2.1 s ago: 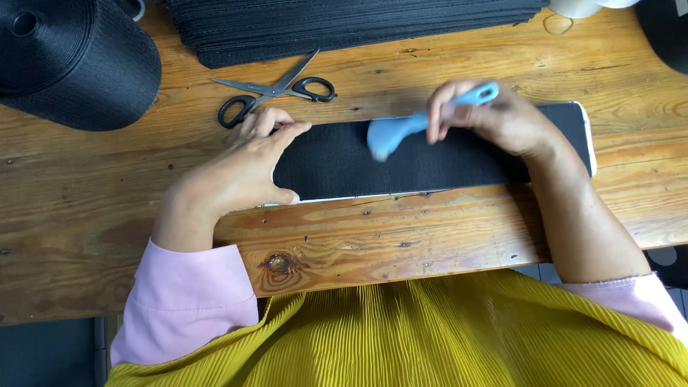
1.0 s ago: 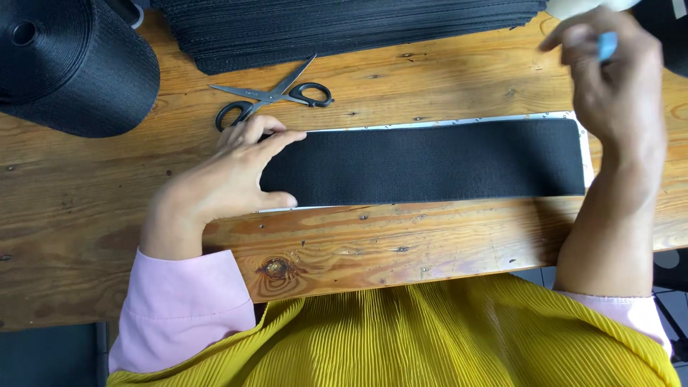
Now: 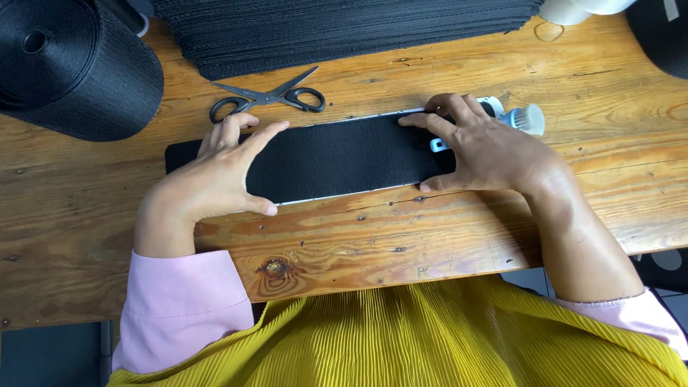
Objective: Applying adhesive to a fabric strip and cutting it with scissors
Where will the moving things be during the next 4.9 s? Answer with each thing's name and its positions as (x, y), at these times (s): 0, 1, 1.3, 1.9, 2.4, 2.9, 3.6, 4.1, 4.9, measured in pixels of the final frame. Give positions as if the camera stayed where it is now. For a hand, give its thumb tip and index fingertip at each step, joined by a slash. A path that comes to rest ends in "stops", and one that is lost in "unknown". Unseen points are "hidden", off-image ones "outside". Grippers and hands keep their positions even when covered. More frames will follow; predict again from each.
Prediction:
light blue brush: (512, 120) (612, 55) (608, 52) (525, 107) (617, 89) (507, 97) (484, 109) (487, 107) (608, 134)
black fabric strip: (339, 159) (352, 65) (354, 62) (339, 134) (341, 136) (337, 144) (355, 155) (305, 159) (294, 162)
white printed template board: (360, 192) (360, 177) (360, 177) (360, 177) (360, 177) (360, 177) (360, 177) (360, 177) (504, 151)
left hand: (271, 215)/(282, 125) (182, 83)/(171, 90) (243, 124)/(192, 42) (183, 92)/(173, 75) (188, 106)/(184, 96) (184, 135)/(173, 92) (354, 176)/(353, 118) (407, 184)/(409, 128) (402, 186)/(403, 130)
right hand: (425, 192)/(401, 122) (491, 63)/(496, 73) (493, 72)/(497, 76) (482, 105)/(483, 97) (483, 111)/(491, 84) (481, 127)/(483, 104) (468, 137)/(464, 107) (471, 139)/(466, 106) (472, 137)/(495, 85)

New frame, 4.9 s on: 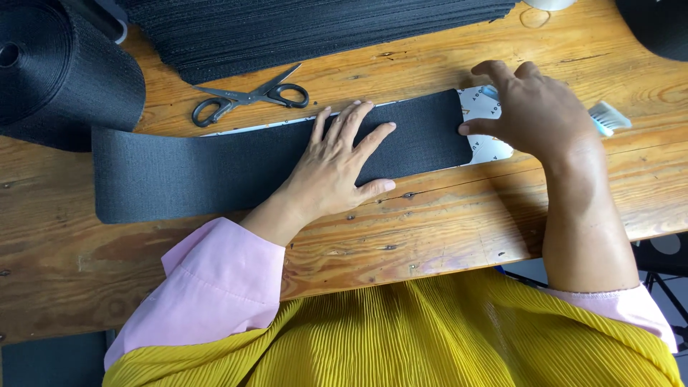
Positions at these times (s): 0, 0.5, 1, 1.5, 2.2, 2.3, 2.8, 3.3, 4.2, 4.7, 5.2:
light blue brush: (598, 121) (469, 103) (459, 107) (525, 80) (461, 88) (462, 83) (463, 98) (460, 78) (463, 71) (459, 76) (466, 69)
black fabric strip: (282, 163) (281, 168) (275, 167) (268, 164) (263, 168) stops
white printed template board: (486, 145) (429, 175) (426, 180) (424, 172) stops
left hand: (393, 183)/(391, 126) (391, 183)/(390, 129) (395, 187)/(397, 126) (396, 185)/(411, 137) (392, 177)/(403, 127) (392, 178)/(404, 128) (391, 179)/(402, 129) (389, 178)/(402, 127) (389, 178)/(402, 128) (388, 179)/(393, 127) (384, 180)/(389, 127)
right hand: (462, 130)/(482, 76) (472, 127)/(446, 87) (445, 140)/(439, 98) (494, 46)/(484, 67) (488, 24)/(470, 61) (499, 21)/(475, 53) (483, 42)/(470, 79) (492, 29)/(475, 60) (494, 27)/(481, 56) (489, 31)/(473, 59) (505, 29)/(485, 55)

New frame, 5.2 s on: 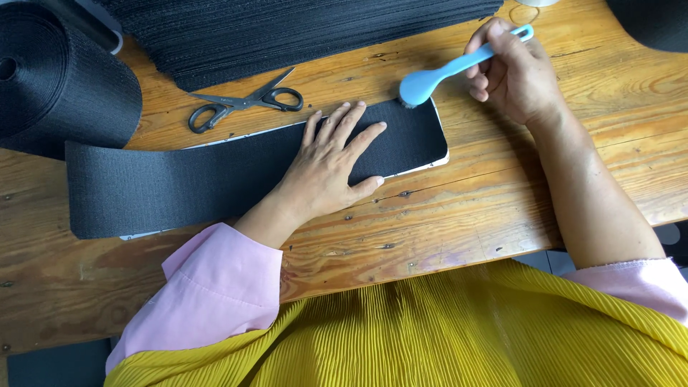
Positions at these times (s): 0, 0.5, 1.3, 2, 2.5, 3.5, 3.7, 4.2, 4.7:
light blue brush: (456, 67) (466, 61) (453, 125) (445, 75) (446, 76) (441, 91) (448, 121) (444, 120) (437, 110)
black fabric strip: (258, 172) (260, 173) (269, 171) (274, 175) (280, 171) (285, 172) (284, 170) (292, 165) (296, 164)
left hand: (379, 179)/(382, 126) (381, 178)/(384, 124) (383, 184)/(380, 126) (383, 185)/(381, 125) (385, 188)/(382, 124) (387, 187)/(373, 126) (389, 189)/(374, 127) (386, 190)/(380, 130) (391, 193)/(378, 109)
right hand: (491, 26)/(474, 52) (495, 24)/(485, 44) (457, 89)/(455, 110) (470, 45)/(458, 60) (469, 49)/(459, 62) (465, 63)/(452, 78) (465, 93)/(455, 105) (461, 96)/(448, 106) (458, 89)/(446, 101)

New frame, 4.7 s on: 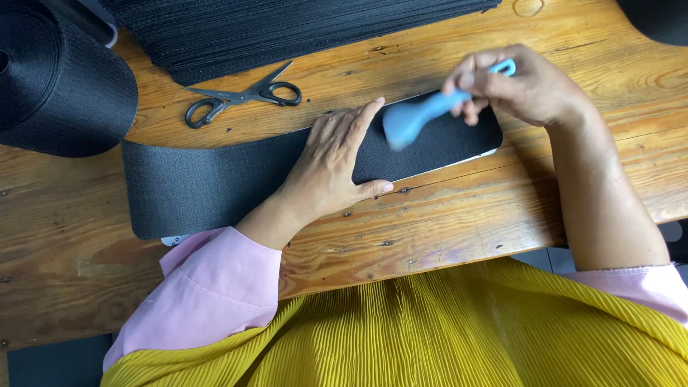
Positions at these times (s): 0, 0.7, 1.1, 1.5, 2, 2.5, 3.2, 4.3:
light blue brush: (439, 104) (433, 85) (432, 92) (429, 131) (418, 120) (442, 109) (436, 131) (428, 136)
black fabric strip: (295, 159) (295, 158) (297, 157) (296, 158) (298, 158) (347, 149) (346, 151) (358, 147)
left hand: (391, 188)/(378, 103) (397, 187)/(382, 101) (396, 187)/(381, 102) (400, 190)/(381, 99) (397, 190)/(381, 99) (356, 192)/(359, 100) (360, 192)/(361, 107) (369, 192)/(368, 106)
right hand: (461, 82)/(448, 95) (454, 62)/(440, 75) (452, 71)/(439, 81) (438, 106)/(430, 120) (436, 95)/(425, 107) (464, 82)/(452, 93) (449, 107)/(443, 118) (438, 111)/(433, 126)

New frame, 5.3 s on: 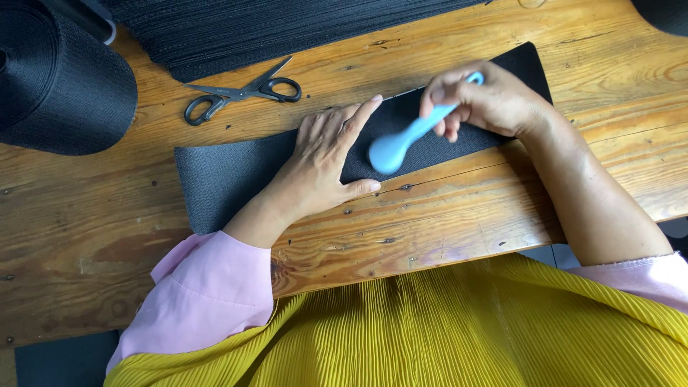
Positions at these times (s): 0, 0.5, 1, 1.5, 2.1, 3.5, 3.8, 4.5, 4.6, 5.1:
light blue brush: (421, 126) (422, 105) (414, 117) (413, 87) (427, 106) (433, 131) (421, 67) (413, 81) (419, 106) (416, 98)
black fabric strip: (363, 140) (363, 147) (358, 151) (371, 143) (371, 130) (404, 122) (414, 121) (414, 122) (417, 129) (417, 127)
left hand: (380, 189)/(373, 102) (382, 188)/(375, 102) (377, 190)/(369, 99) (378, 188)/(368, 97) (364, 181)/(356, 94) stops
right hand: (436, 101)/(425, 114) (439, 82)/(426, 93) (431, 94)/(419, 107) (433, 63)/(420, 78) (446, 79)/(432, 91) (443, 102)/(435, 119) (450, 45)/(433, 60) (438, 58)/(420, 72) (437, 77)/(425, 94) (439, 72)/(425, 85)

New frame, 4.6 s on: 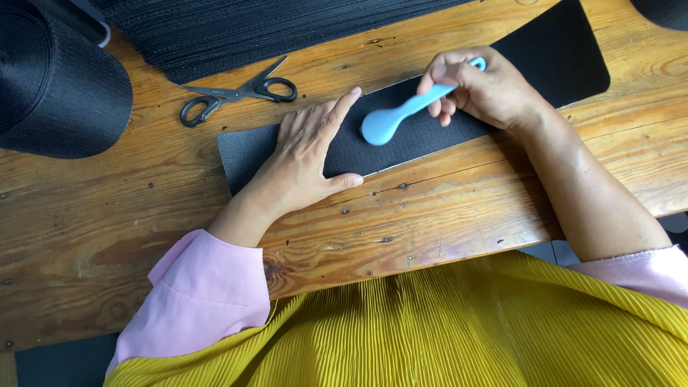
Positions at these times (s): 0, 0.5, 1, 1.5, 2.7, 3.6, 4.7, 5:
light blue brush: (416, 104) (413, 96) (414, 69) (408, 89) (409, 101) (422, 140) (410, 109) (405, 83)
black fabric strip: (414, 127) (414, 125) (416, 119) (416, 125) (426, 127) (409, 119) (448, 135) (447, 123)
left hand: (360, 180)/(354, 94) (361, 180)/(355, 95) (362, 179)/(355, 95) (362, 181)/(355, 94) (378, 178)/(367, 94) (345, 196)/(344, 102) (352, 193)/(348, 101) (354, 192)/(348, 102)
right hand: (433, 74)/(422, 91) (435, 69)/(422, 82) (442, 41)/(423, 56) (432, 61)/(418, 78) (430, 72)/(419, 86) (428, 112)/(423, 129) (427, 80)/(421, 98) (431, 55)/(413, 74)

